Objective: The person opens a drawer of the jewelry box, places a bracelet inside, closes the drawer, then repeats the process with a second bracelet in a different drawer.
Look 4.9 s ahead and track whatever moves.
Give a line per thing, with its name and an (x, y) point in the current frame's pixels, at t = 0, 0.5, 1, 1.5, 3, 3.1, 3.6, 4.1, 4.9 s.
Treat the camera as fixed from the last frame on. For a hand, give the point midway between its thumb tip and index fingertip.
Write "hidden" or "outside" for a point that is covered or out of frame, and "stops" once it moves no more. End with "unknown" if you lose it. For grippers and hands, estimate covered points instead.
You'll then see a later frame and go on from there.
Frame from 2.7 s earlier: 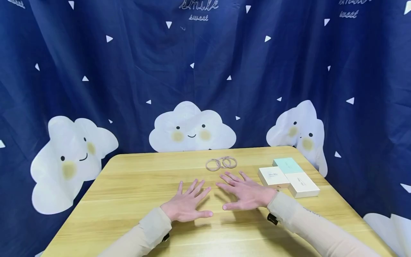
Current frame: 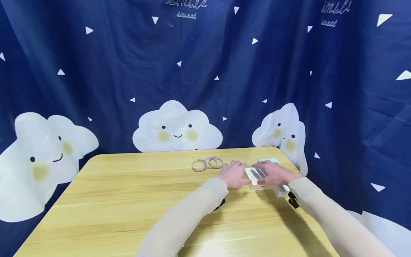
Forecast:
white jewelry box with sliding drawer: (256, 178) (257, 177) (257, 177) (257, 177) (238, 179) (236, 180) (220, 183) (209, 185) (198, 190)
left hand: (248, 174) (253, 178) (252, 179) (252, 180) (232, 178) (230, 179) (215, 181) (205, 183) (192, 188)
right hand: (255, 175) (256, 177) (256, 177) (256, 177) (237, 177) (234, 178) (219, 180) (208, 182) (197, 186)

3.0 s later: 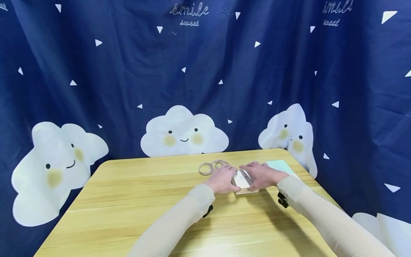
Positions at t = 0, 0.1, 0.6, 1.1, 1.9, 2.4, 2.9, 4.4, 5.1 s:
white jewelry box with sliding drawer: (243, 181) (242, 181) (227, 185) (216, 187) (206, 191) (198, 192) (196, 193) (193, 193) (189, 196)
left hand: (238, 181) (236, 181) (221, 184) (211, 185) (199, 191) (191, 193) (189, 195) (186, 192) (185, 198)
right hand: (243, 179) (241, 180) (225, 183) (214, 185) (203, 188) (196, 191) (194, 193) (197, 186) (196, 182)

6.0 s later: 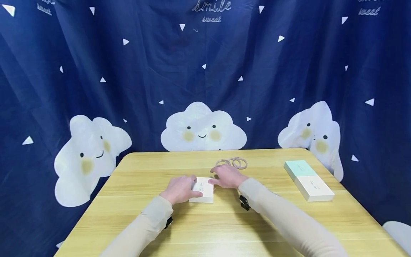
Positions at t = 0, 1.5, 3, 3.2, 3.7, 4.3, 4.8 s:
left hand: (197, 191) (192, 181) (199, 174) stops
right hand: (208, 178) (202, 176) (209, 178) (210, 178) (210, 181) (208, 187) (205, 189)

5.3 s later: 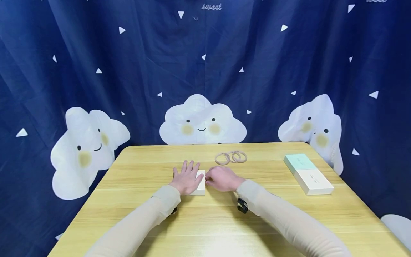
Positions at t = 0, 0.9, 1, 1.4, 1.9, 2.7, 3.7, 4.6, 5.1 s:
right hand: (206, 184) (207, 184) (207, 184) (208, 185) (211, 184) (211, 184) (214, 184) (220, 184) (223, 184)

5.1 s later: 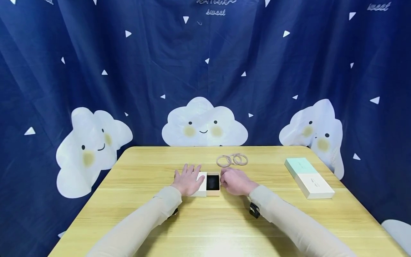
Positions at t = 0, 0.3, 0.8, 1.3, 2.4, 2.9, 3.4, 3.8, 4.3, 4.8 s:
right hand: (225, 186) (226, 186) (225, 187) (224, 183) (219, 166) stops

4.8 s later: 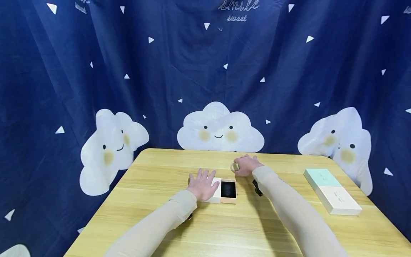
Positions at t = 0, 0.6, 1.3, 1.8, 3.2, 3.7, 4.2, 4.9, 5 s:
pale purple bangle bracelet: (238, 167) (237, 168) (237, 170) (239, 171) (238, 178) (236, 180) (232, 183) (228, 186) (228, 186)
right hand: (234, 169) (233, 169) (233, 169) (235, 171) (234, 178) (232, 181) (229, 184) (224, 186) (224, 187)

